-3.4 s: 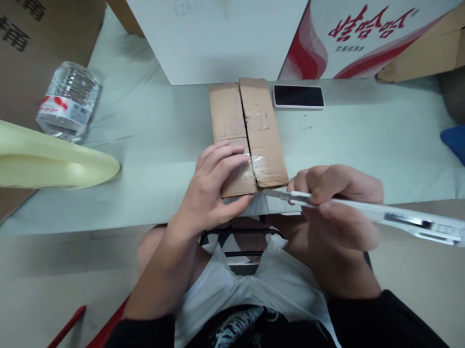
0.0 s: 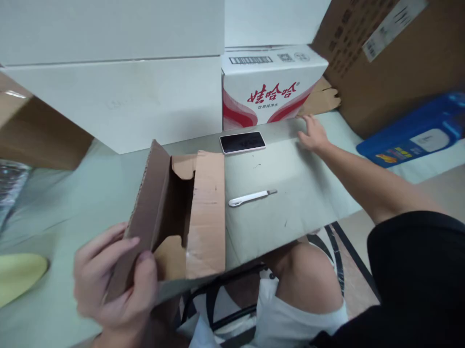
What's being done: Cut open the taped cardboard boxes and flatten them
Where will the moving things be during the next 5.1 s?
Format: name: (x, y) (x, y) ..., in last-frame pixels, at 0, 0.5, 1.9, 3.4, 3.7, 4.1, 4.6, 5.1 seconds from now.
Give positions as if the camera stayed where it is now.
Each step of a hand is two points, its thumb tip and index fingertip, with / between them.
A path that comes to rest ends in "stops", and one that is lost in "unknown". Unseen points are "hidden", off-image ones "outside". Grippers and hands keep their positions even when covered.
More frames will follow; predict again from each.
small taped cardboard box: (178, 217) (167, 235) (199, 189) (185, 240) (155, 217) (142, 188) (285, 104) (406, 105)
left hand: (149, 254)/(128, 247) (155, 259)/(143, 254) (149, 227)/(123, 208) unknown
right hand: (297, 134)/(301, 118) (192, 289)/(178, 272) (220, 230)/(218, 198) (261, 205)/(237, 193) (255, 212)/(235, 199) (242, 196)/(243, 181) (340, 173)/(323, 174) (393, 149)/(403, 152)

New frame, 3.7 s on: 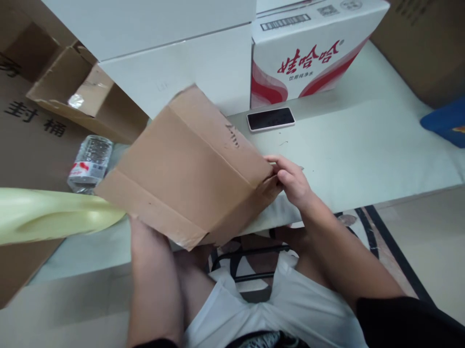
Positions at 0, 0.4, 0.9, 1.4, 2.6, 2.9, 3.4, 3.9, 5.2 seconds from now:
small taped cardboard box: (193, 172) (182, 154) (316, 57) outside (368, 44) hidden hidden hidden hidden
small taped cardboard box: (91, 97) (91, 97) (91, 97) (91, 97) (91, 97) (91, 97) (81, 110) (107, 149) (201, 180)
left hand: (124, 178)/(143, 173) (124, 175)/(136, 166) (140, 182)/(158, 169) (147, 182)/(164, 176) (144, 178)/(164, 176) (107, 196)/(128, 188) (62, 220)/(86, 213) (75, 226)/(85, 221) (162, 183)/(143, 171)
right hand: (275, 169)/(258, 164) (264, 162)/(267, 152) (377, 132)/(357, 139) outside (370, 77)/(367, 74) (278, 99)/(276, 99) (93, 135)/(84, 128) (133, 151)/(142, 159) (247, 188)/(250, 151)

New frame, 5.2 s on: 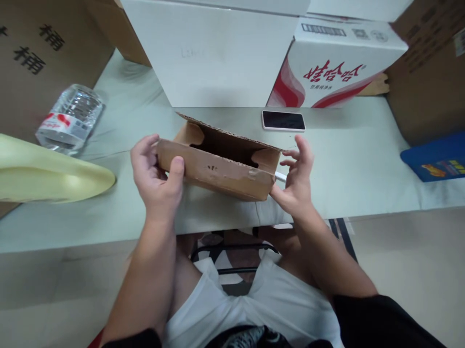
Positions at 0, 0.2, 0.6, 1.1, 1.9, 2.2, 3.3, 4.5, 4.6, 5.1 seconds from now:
white utility knife: (280, 177) (280, 177) (280, 177) (280, 177) (280, 177) (274, 174) (281, 195) (277, 197) (281, 201) (289, 202)
small taped cardboard box: (220, 162) (220, 163) (221, 161) (234, 151) (225, 200) (223, 201) (254, 211) stops
left hand: (181, 156)/(156, 139) (183, 161)/(177, 141) (166, 157)/(178, 144) (180, 156)/(191, 174) (201, 168)/(202, 157) (196, 172)/(200, 159) (226, 182)/(231, 166) stops
right hand: (264, 180)/(277, 144) (268, 182)/(258, 169) (275, 164)/(270, 149) (265, 188)/(279, 140) (252, 207)/(237, 182) (270, 174)/(270, 164) (263, 192)/(265, 197) (265, 199)/(262, 206) (269, 201)/(265, 208) (273, 199)/(272, 207)

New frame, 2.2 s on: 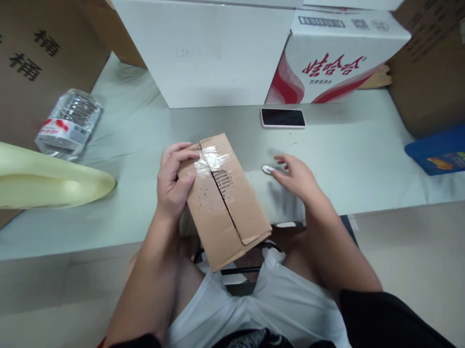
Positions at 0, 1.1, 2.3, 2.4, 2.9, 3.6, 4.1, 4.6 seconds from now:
white utility knife: (275, 172) (284, 195) (280, 196) (284, 201) (292, 201) (280, 202) stops
small taped cardboard box: (224, 201) (253, 210) (250, 210) (250, 210) (251, 211) (250, 210) stops
left hand: (195, 173)/(198, 160) (226, 182)/(230, 165) stops
right hand: (271, 172)/(271, 162) (264, 192)/(265, 197) (266, 199)/(262, 206) (269, 201)/(266, 209) (273, 199)/(272, 208) (264, 202)/(263, 209) (269, 204)/(266, 212) (274, 202)/(271, 213)

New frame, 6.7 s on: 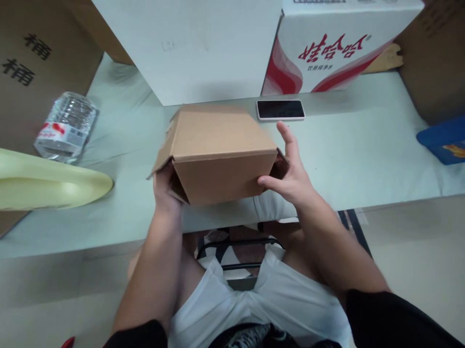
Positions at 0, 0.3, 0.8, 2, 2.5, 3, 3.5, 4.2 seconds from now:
small taped cardboard box: (219, 155) (220, 139) (212, 139) (188, 152) (212, 183) (216, 190) (225, 189) (250, 122)
left hand: (164, 160)/(187, 157) (201, 166)/(192, 161) (213, 184)/(200, 165) (113, 142)/(137, 142) (131, 148)/(149, 142) (138, 153)/(154, 143) (180, 170)/(175, 154) (145, 141)/(149, 133)
right hand: (253, 182)/(265, 124) (250, 168)/(280, 123) (267, 146)/(271, 135) (289, 137)/(282, 142) (277, 154)/(263, 160) (278, 165)/(263, 165) (265, 150)/(275, 134) (315, 146)/(312, 150)

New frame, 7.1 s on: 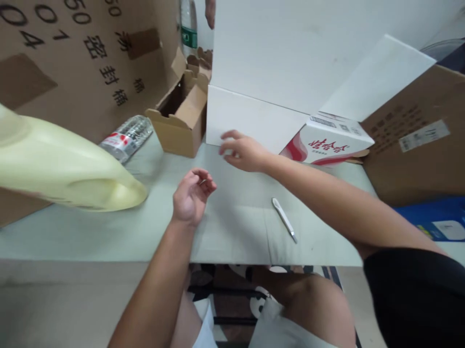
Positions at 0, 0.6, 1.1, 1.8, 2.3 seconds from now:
small taped cardboard box: (180, 114) (197, 143) (254, 208) (252, 208) (256, 192)
left hand: (200, 176)/(203, 176) (182, 185)/(186, 187) (243, 182)/(239, 167) (222, 177)/(216, 181) (221, 178)/(216, 170)
right hand: (228, 157)/(221, 155) (218, 166)/(217, 180) (292, 279)/(278, 274) (302, 252)/(300, 267) (289, 215)/(285, 211)

